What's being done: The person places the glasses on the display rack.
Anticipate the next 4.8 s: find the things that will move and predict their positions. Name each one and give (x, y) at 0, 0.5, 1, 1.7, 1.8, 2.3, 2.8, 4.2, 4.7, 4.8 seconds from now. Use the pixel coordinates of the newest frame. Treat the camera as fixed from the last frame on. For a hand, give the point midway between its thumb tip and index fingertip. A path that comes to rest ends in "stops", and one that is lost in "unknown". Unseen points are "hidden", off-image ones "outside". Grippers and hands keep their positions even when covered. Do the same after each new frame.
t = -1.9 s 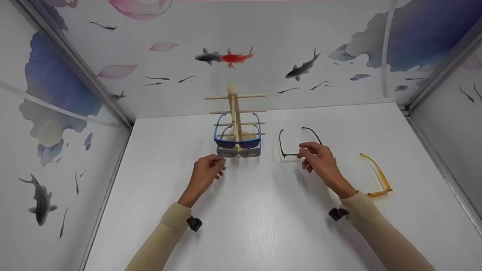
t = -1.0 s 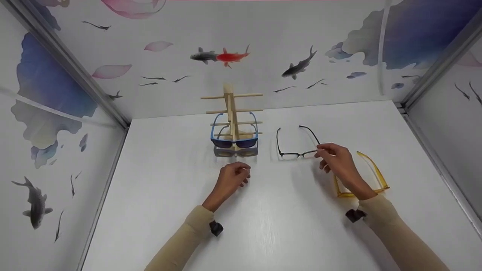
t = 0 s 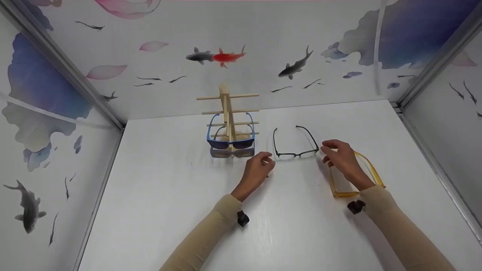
black-framed glasses: (297, 154) (297, 154) (297, 154) (297, 155) (297, 155) (297, 162) (297, 167) (287, 169) (278, 169) (277, 169)
left hand: (276, 159) (280, 153) (281, 151) (279, 150) (278, 150) (277, 152) (276, 155) (264, 156) (255, 157) (253, 157)
right hand: (324, 146) (322, 144) (318, 145) (318, 145) (318, 146) (320, 152) (320, 157) (311, 158) (303, 157) (302, 158)

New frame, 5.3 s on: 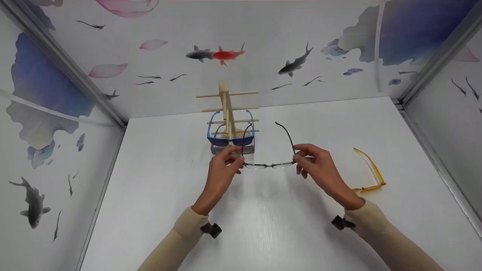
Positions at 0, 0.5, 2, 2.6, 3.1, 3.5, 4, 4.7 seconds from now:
black-framed glasses: (269, 165) (258, 164) (236, 157) (235, 152) (235, 147) (234, 140) (233, 135) (232, 130)
left hand: (247, 154) (235, 154) (213, 147) (212, 141) (212, 136) (213, 131) (212, 126) (211, 121)
right hand: (295, 153) (284, 152) (264, 144) (263, 139) (264, 134) (263, 128) (261, 124) (260, 119)

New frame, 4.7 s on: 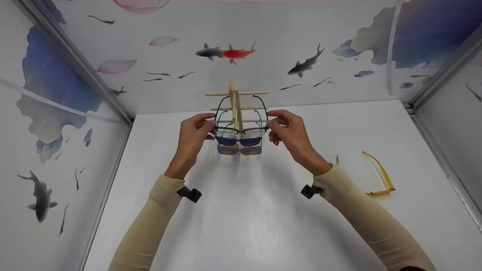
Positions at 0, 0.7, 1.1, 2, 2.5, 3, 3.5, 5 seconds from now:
left hand: (220, 120) (218, 117) (217, 115) (218, 117) (217, 118) (211, 132) (220, 154) (268, 173)
right hand: (270, 120) (269, 118) (267, 118) (266, 119) (267, 118) (287, 125) (307, 139) (361, 161)

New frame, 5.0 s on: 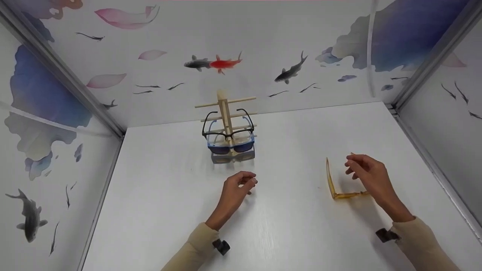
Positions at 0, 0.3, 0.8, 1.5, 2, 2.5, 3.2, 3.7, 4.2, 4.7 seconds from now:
yellow glasses: (359, 193) (359, 193) (359, 193) (359, 193) (359, 193) (359, 190) (360, 190) (348, 187) (332, 184) (316, 182)
left hand: (260, 178) (269, 180) (283, 183) (305, 189) (316, 185) (329, 182) (335, 183) (326, 177) (309, 173) (294, 170)
right hand: (349, 161) (363, 161) (380, 164) (379, 176) (377, 179) (378, 180) (377, 180) (369, 179) (351, 174) (336, 172)

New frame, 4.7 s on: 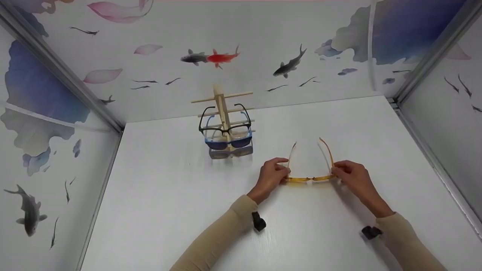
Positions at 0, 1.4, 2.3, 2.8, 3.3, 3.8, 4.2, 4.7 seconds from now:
yellow glasses: (310, 178) (292, 177) (291, 174) (292, 171) (291, 167) (289, 162) (288, 158) (283, 152)
left hand: (293, 165) (272, 163) (270, 159) (269, 155) (267, 150) (263, 146) (263, 141) (256, 135)
right hand: (334, 167) (317, 165) (317, 160) (319, 157) (319, 152) (318, 147) (319, 143) (315, 137)

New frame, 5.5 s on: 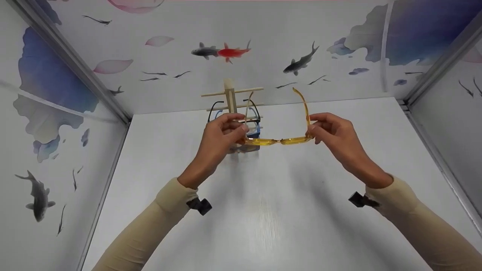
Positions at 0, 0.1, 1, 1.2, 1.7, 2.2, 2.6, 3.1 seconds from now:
yellow glasses: (278, 141) (276, 140) (255, 137) (249, 136) (239, 129) (237, 121) (235, 118) (232, 112)
left hand: (250, 124) (247, 124) (226, 120) (221, 119) (213, 116) (213, 110) (210, 107) (209, 102)
right hand: (311, 125) (308, 124) (288, 119) (282, 118) (270, 112) (268, 107) (264, 104) (262, 100)

